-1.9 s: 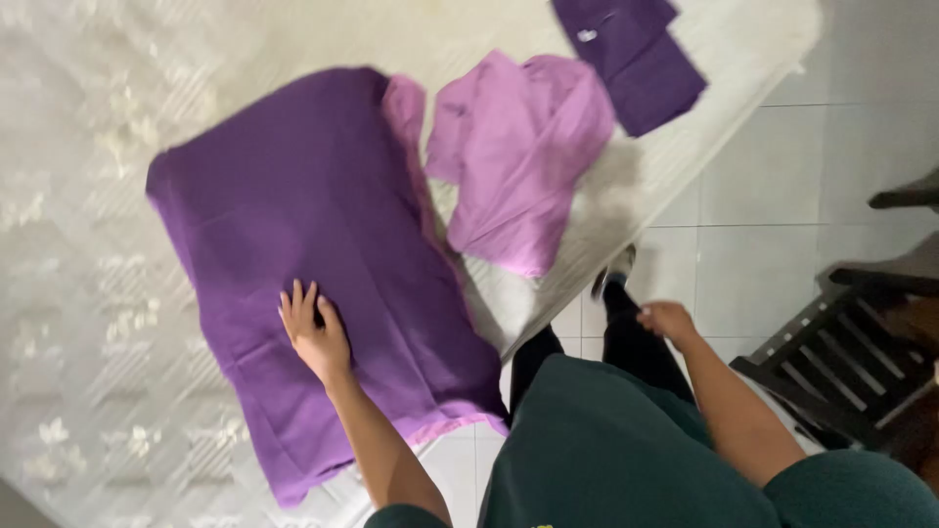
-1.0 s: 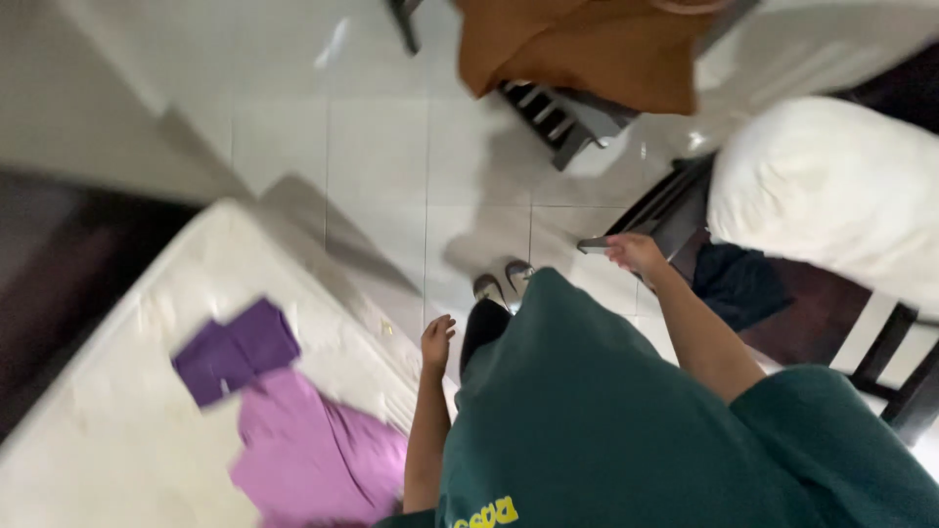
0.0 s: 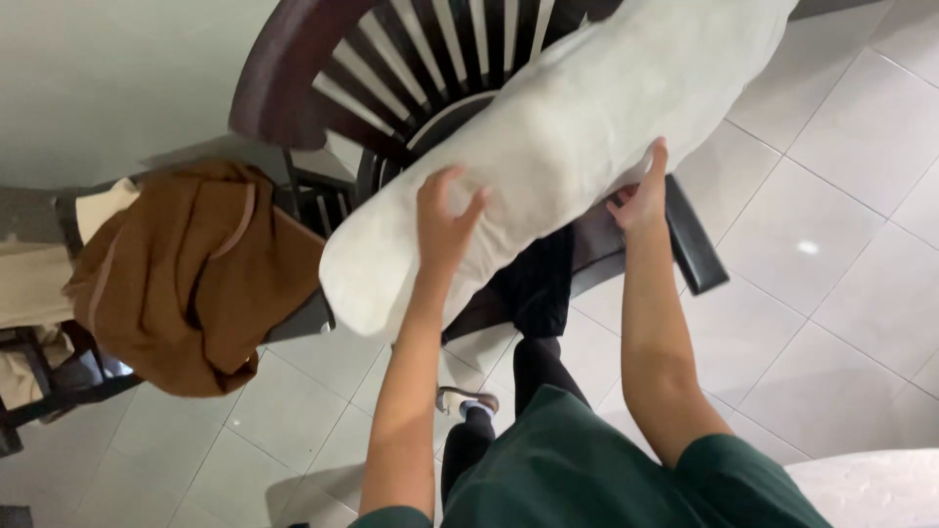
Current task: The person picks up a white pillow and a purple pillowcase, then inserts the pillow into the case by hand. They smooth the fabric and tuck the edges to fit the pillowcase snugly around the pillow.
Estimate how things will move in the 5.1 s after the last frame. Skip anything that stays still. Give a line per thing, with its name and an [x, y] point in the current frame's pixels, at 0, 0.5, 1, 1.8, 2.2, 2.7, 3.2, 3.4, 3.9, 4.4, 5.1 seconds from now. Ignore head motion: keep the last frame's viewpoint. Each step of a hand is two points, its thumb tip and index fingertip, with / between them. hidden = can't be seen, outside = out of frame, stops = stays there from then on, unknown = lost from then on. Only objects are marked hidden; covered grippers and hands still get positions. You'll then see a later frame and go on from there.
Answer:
long white bolster pillow: [550, 154] [553, 181] [647, 163] outside outside outside outside outside outside outside outside
left hand: [490, 191]/[465, 171] [535, 143]/[480, 162] [594, 124]/[538, 173] outside outside outside outside outside outside outside unknown
right hand: [666, 127]/[647, 170] [633, 119]/[632, 157] [755, 166]/[748, 181] outside outside outside outside outside outside outside unknown

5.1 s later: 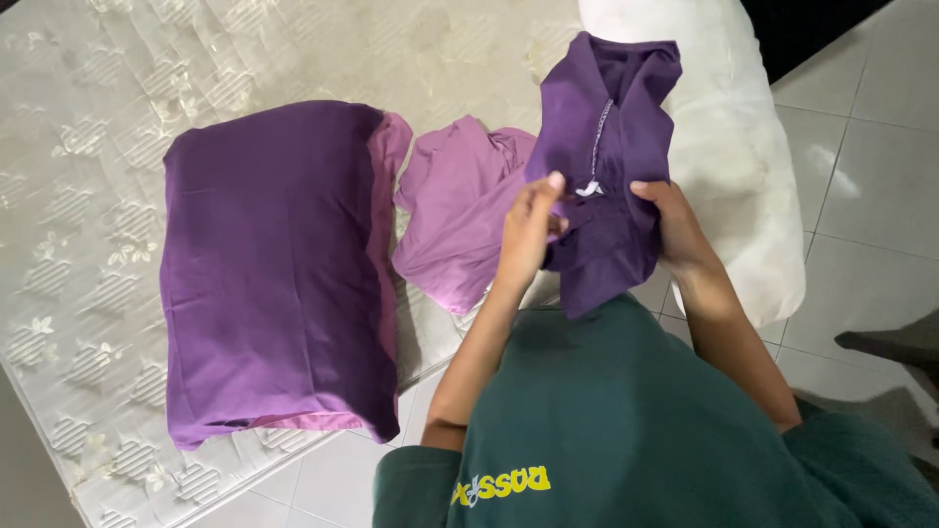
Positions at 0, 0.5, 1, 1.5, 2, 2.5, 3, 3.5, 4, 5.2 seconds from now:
purple drawstring pillowcase: [605, 169] [581, 180] [584, 179] [592, 201] [600, 211] [547, 217] [553, 199] [606, 184] [592, 203] [583, 223]
left hand: [558, 182]/[560, 187] [551, 145]/[535, 146] [608, 215]/[572, 192] [491, 171]/[496, 175] [600, 217]/[579, 177] [517, 151]/[532, 150] [484, 153]/[447, 143] [529, 255]/[528, 234] [539, 205]/[542, 179] [510, 183]/[529, 187]
right hand: [627, 175]/[621, 175] [548, 216]/[583, 149] [607, 176]/[599, 214] [709, 128]/[685, 147] [641, 148]/[621, 164] [562, 231]/[580, 216] [608, 169]/[591, 184] [719, 96]/[693, 154] [691, 117]/[689, 158] [642, 180]/[650, 205]

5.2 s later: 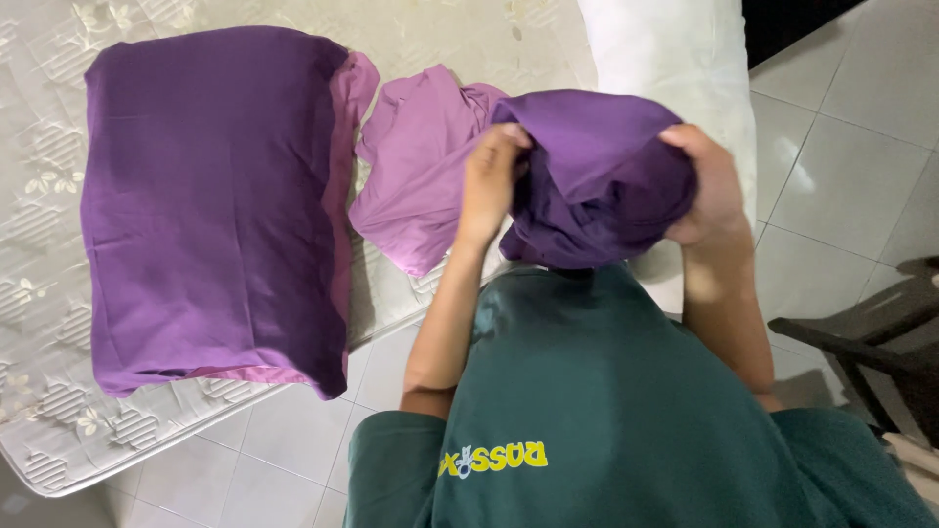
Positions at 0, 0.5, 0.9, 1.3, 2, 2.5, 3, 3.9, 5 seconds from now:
purple drawstring pillowcase: [594, 179] [584, 182] [538, 159] [580, 156] [557, 149] [565, 137] [548, 159] [559, 148] [558, 173]
left hand: [511, 138]/[531, 144] [516, 130]/[538, 136] [464, 105]/[525, 92] [452, 130]/[414, 133] [450, 78]/[457, 111] [540, 107]/[473, 110] [478, 120]/[509, 121] [587, 149]/[569, 155] [514, 160]/[486, 144]
right hand: [658, 137]/[664, 164] [664, 109]/[650, 93] [574, 187]/[584, 183] [662, 98]/[640, 113] [667, 103]/[652, 87] [591, 94]/[588, 123] [608, 121]/[603, 127] [597, 114]/[589, 134] [643, 110]/[619, 123]

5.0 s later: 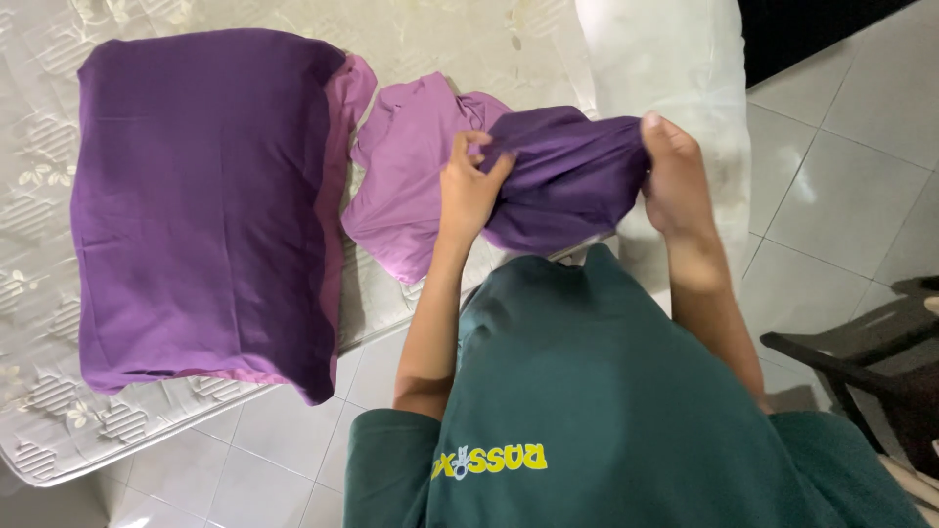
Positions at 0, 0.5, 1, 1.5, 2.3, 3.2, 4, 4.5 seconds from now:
purple drawstring pillowcase: [562, 176] [592, 192] [562, 143] [599, 146] [551, 158] [555, 178] [586, 161] [550, 148]
left hand: [518, 161]/[491, 144] [544, 164]/[556, 149] [520, 138]/[541, 124] [553, 177]/[487, 142] [527, 132]/[540, 138] [512, 162]/[515, 146] [543, 152]/[556, 199] [501, 139]/[522, 130]
right hand: [651, 117]/[626, 129] [639, 103]/[638, 126] [586, 163]/[599, 179] [658, 118]/[647, 122] [588, 177]/[630, 119] [663, 129]/[725, 80] [705, 124]/[697, 149] [678, 152]/[663, 140]

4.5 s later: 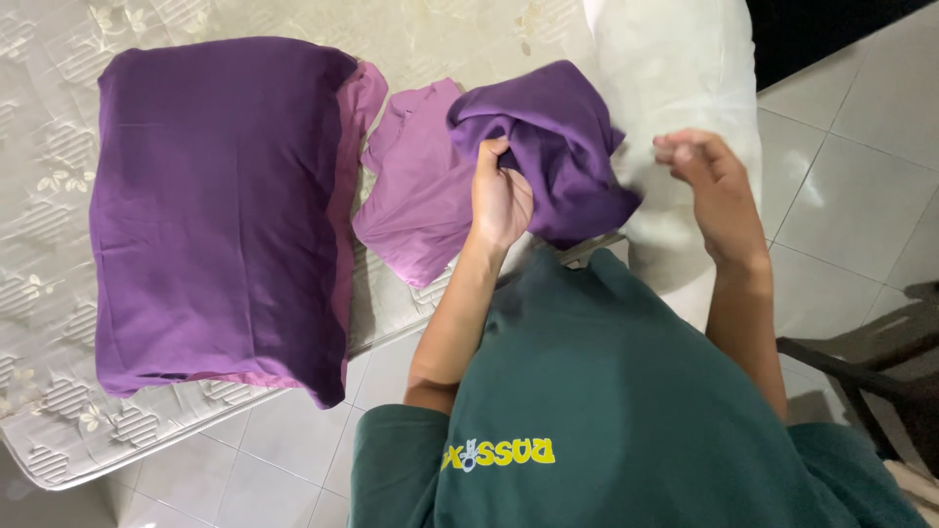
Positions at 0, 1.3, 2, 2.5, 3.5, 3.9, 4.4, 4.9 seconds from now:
long white bolster pillow: [678, 100] [678, 100] [678, 100] [678, 100] [678, 100] [678, 100] outside [617, 95]
purple drawstring pillowcase: [555, 150] [563, 198] [567, 153] [550, 181] [469, 6] [478, 37] [478, 78] [476, 31]
left hand: [505, 141]/[526, 132] [526, 152]/[550, 160] [449, 147]/[448, 142] [472, 185]/[477, 180] [419, 54]/[411, 24] [510, 141]/[480, 111] [544, 139]/[523, 110] [503, 47]/[499, 45]
right hand: [683, 153]/[668, 140] [592, 172]/[607, 96] [746, 70]/[742, 58] [609, 162]/[614, 161] outside [621, 29]/outside [612, 34]/outside [672, 126]/[674, 100]

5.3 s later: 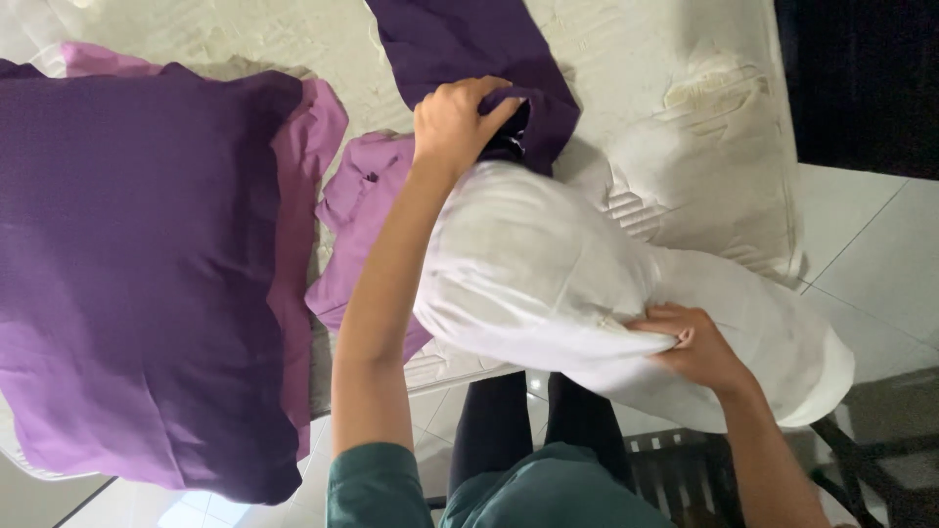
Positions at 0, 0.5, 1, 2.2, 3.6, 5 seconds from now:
long white bolster pillow: [616, 301] [629, 240] [623, 248] [605, 336] [626, 305] [639, 285]
purple drawstring pillowcase: [477, 59] [438, 61] [426, 75] [504, 121] [555, 148] [607, 139]
left hand: [511, 101]/[500, 90] [459, 144]/[450, 140] [417, 136]/[417, 118] [561, 241]/[572, 225] [516, 257]/[507, 230] [537, 239]/[521, 214]
right hand: [641, 363]/[627, 322] [638, 280]/[656, 251] [619, 218]/[650, 189] [590, 320]/[651, 199] [669, 277]/[683, 203] [661, 225]/[691, 185]

